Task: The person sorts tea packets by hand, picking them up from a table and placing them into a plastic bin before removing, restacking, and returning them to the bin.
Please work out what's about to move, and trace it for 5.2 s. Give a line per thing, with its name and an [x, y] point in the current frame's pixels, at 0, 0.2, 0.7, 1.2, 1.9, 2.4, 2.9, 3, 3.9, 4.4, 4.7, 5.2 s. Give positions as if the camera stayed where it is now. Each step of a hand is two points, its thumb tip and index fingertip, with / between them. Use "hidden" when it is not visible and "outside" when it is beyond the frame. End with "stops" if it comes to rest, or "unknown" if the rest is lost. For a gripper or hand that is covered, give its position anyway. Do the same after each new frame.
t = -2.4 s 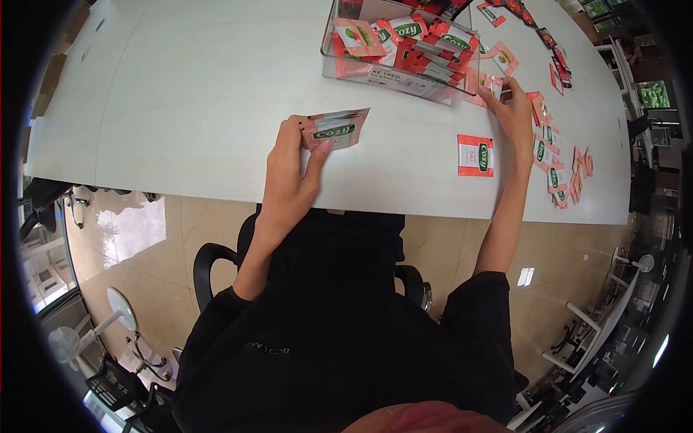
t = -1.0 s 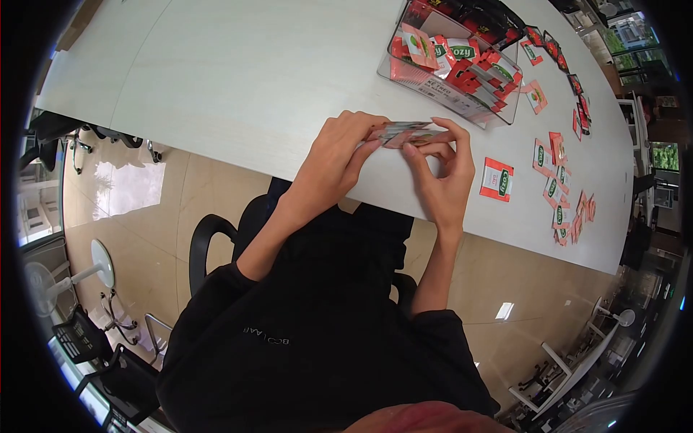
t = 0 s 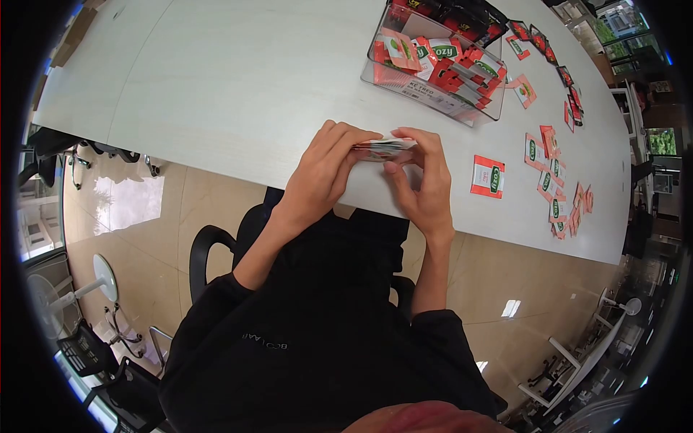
stack of pink tea packets: [383, 148] [377, 140] [368, 136] stops
pink peach tea packet: [384, 154] [375, 147] [368, 142] stops
pink Cozy tea packet: [398, 50] [398, 50] [395, 45] [453, 106] [410, 152] [408, 153] [408, 152] [408, 152] [409, 154] [408, 156] [408, 156] [415, 150]
left hand: [355, 152]/[373, 134] [350, 143]/[364, 129] [351, 141]/[357, 125] [350, 139]/[354, 124] unknown
right hand: [383, 162]/[403, 129] [405, 147]/[424, 123] [391, 61]/[391, 59] [460, 130]/[469, 110] [416, 152]/[420, 145] [415, 152]/[419, 145] [414, 152]/[418, 146] [414, 152]/[418, 146] [418, 152]/[423, 145] [415, 155]/[418, 149] [414, 154]/[418, 147] [427, 150]/[429, 136]

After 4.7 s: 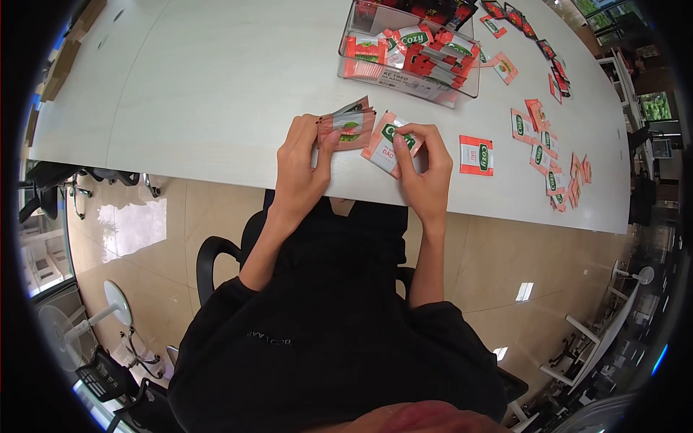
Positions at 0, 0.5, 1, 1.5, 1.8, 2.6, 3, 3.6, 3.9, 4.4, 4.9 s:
stack of pink tea packets: [346, 126] [347, 126] [343, 122] [366, 133] [363, 135] [343, 129] stops
pink Cozy tea packet: [392, 144] [398, 137] [382, 139] [377, 139] [368, 140] [346, 132] stops
red strawberry tea packet: [366, 49] [366, 49] [366, 49] [366, 49] [366, 49] [366, 49] [375, 47] [477, 30] [468, 45] [468, 46] [486, 26]
left hand: [334, 134]/[327, 127] [335, 133]/[328, 128] [330, 130]/[325, 119] [357, 156]/[355, 127] [364, 157]/[353, 126] [338, 139]/[328, 122] stops
right hand: [396, 141]/[400, 134] [407, 135]/[409, 121] [396, 144]/[407, 130] [386, 146]/[399, 121] [380, 151]/[393, 118] [374, 35]/[375, 22] [380, 53]/[378, 30] [472, 30]/[478, 12] [481, 46]/[469, 22] [473, 51]/[463, 28] [503, 34]/[500, 30]

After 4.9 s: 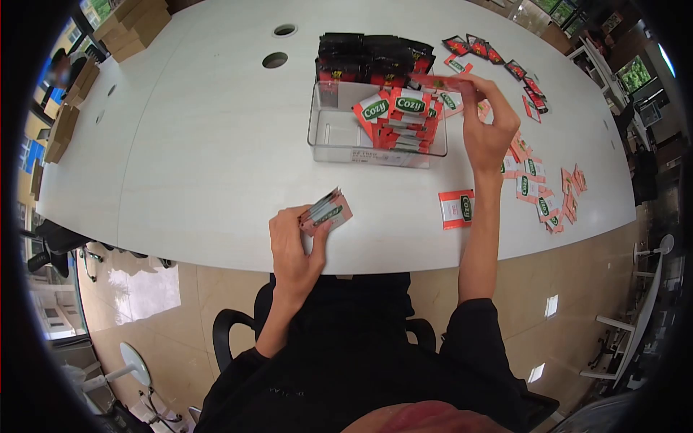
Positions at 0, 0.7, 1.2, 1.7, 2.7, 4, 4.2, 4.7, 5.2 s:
stack of pink tea packets: [326, 212] [326, 212] [328, 212] [328, 213] [349, 87] [338, 101] stops
pink Cozy tea packet: [328, 215] [329, 215] [332, 216] [331, 216] [349, 89] [337, 103] [337, 105] stops
red strawberry tea packet: [439, 82] [412, 102] hidden hidden hidden hidden hidden hidden hidden
left hand: [323, 223]/[312, 211] [324, 222]/[313, 211] [325, 223]/[311, 210] [324, 221]/[311, 210] [337, 97]/[331, 81] [324, 95]/[319, 82] [324, 100]/[310, 78] [331, 104]/[305, 83] [343, 111]/[331, 115]
right hand: [457, 84]/[453, 81] [434, 105]/[423, 86] [415, 101]/[402, 86] [338, 109]/[356, 110] [372, 84]/[373, 77] [352, 92]/[353, 79] [354, 95]/[357, 81] [363, 82]/[372, 78] [483, 109]/[493, 98]

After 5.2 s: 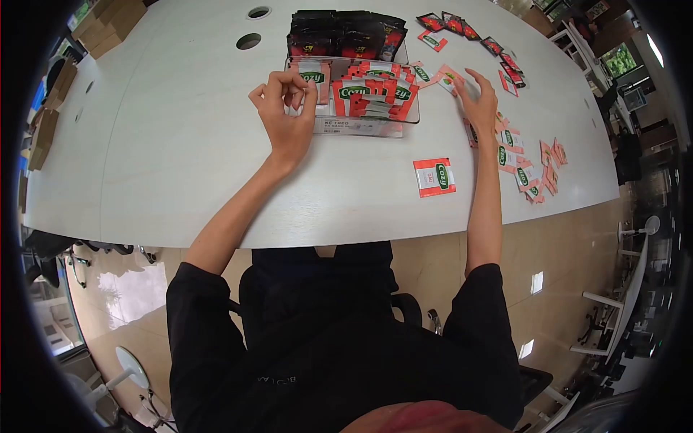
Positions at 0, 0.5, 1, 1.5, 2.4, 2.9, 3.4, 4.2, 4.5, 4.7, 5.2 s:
pink peach tea packet: [448, 79] [445, 121] [452, 136] [445, 82] [434, 84] [458, 69] [381, 115] [352, 93] [351, 87] [336, 76] [312, 86]
pink Cozy tea packet: [421, 74] [421, 74] [421, 74] [421, 74] [428, 80] [455, 66] [374, 112] [345, 91] [344, 86] [329, 76] [307, 86]
left hand: [314, 84]/[303, 87] [322, 91]/[316, 99] [326, 107]/[331, 116] [332, 111]/[334, 125] [345, 122]/[342, 132] [351, 116]/[347, 106] [351, 116]/[360, 97] [327, 89]/[298, 63] [322, 78]/[317, 71] [309, 69]/[310, 59] [296, 83]/[286, 66]
right hand: [458, 81]/[468, 71] [443, 95]/[454, 81] [442, 125]/[448, 111] [440, 81]/[450, 80] [429, 94]/[443, 70] [459, 72]/[470, 65] [363, 105]/[388, 93] [343, 107]/[358, 80] [355, 98]/[366, 80] [359, 77]/[360, 70] [327, 74]/[324, 65]

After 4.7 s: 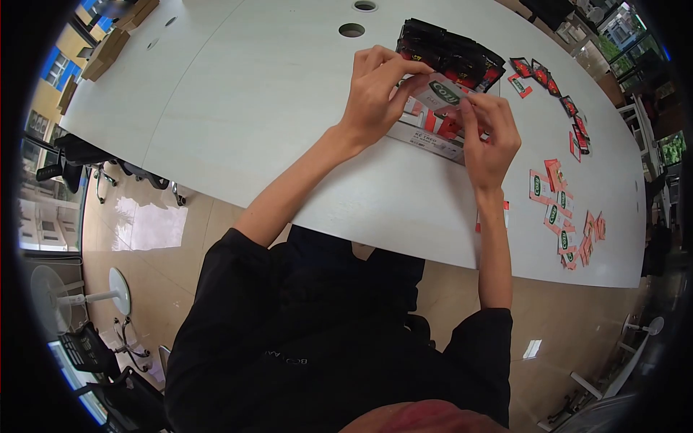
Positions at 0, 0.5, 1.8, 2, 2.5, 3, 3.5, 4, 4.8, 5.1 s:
pink peach tea packet: [441, 94] [411, 94] [418, 108] [418, 108] [418, 108] [418, 108] [413, 110] [409, 98] hidden hidden
pink Cozy tea packet: [441, 93] [411, 93] hidden hidden hidden hidden hidden hidden hidden hidden
pink Cozy tea packet: [556, 175] [556, 175] [555, 146] [550, 139] [446, 74] [408, 90] hidden hidden hidden hidden
bunch of pink Cozy tea packets: [563, 238] [563, 238] [563, 238] [563, 238] hidden hidden hidden hidden [556, 222] [541, 227]
left hand: [419, 79]/[424, 70] [396, 86]/[392, 67] [442, 139]/[449, 139] [447, 144]/[456, 136] [420, 81]/[418, 68] [416, 96]/[405, 80] [414, 111]/[413, 92] [407, 95]/[414, 73] [443, 122]/[445, 112] [443, 122]/[445, 114]
right hand: [462, 103]/[465, 97] [430, 88]/[429, 79] [551, 145]/[559, 141] [543, 140]/[551, 134] [435, 90]/[451, 69] [436, 102]/[437, 86] [469, 91]/[471, 80] [527, 95]/[534, 90] [548, 215]/[564, 211] [533, 220]/[553, 210]

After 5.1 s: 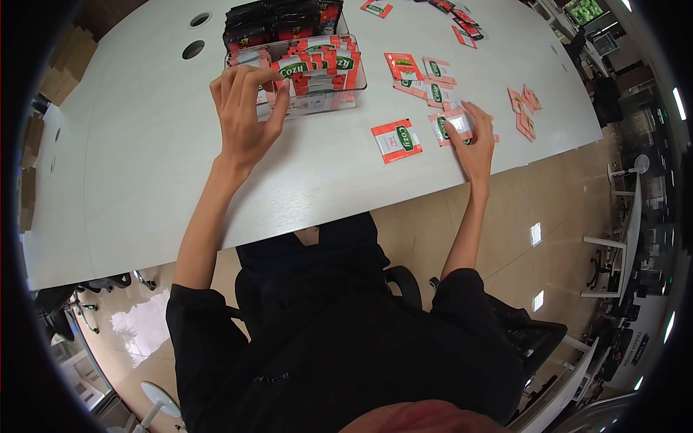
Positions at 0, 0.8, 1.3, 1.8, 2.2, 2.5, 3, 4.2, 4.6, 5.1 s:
bunch of pink Cozy tea packets: [455, 126] [463, 121] [303, 81] [277, 119] [290, 131] [286, 134] [289, 137] [289, 128] [283, 131] [294, 133]
left hand: [286, 84]/[278, 77] [309, 110]/[303, 99] [313, 109]/[290, 72] [279, 133]/[269, 100] [292, 148]/[281, 111] [292, 153]/[282, 116] [295, 162]/[283, 121] [285, 146]/[276, 119] [276, 145]/[276, 127] [280, 149]/[271, 136]
right hand: [447, 123]/[463, 103] [448, 120]/[470, 93] [311, 84]/[326, 53] [297, 125]/[284, 101] [311, 140]/[316, 112] [307, 143]/[314, 122] [305, 148]/[290, 117] [296, 161]/[300, 114] [302, 141]/[295, 112] [303, 145]/[301, 120]

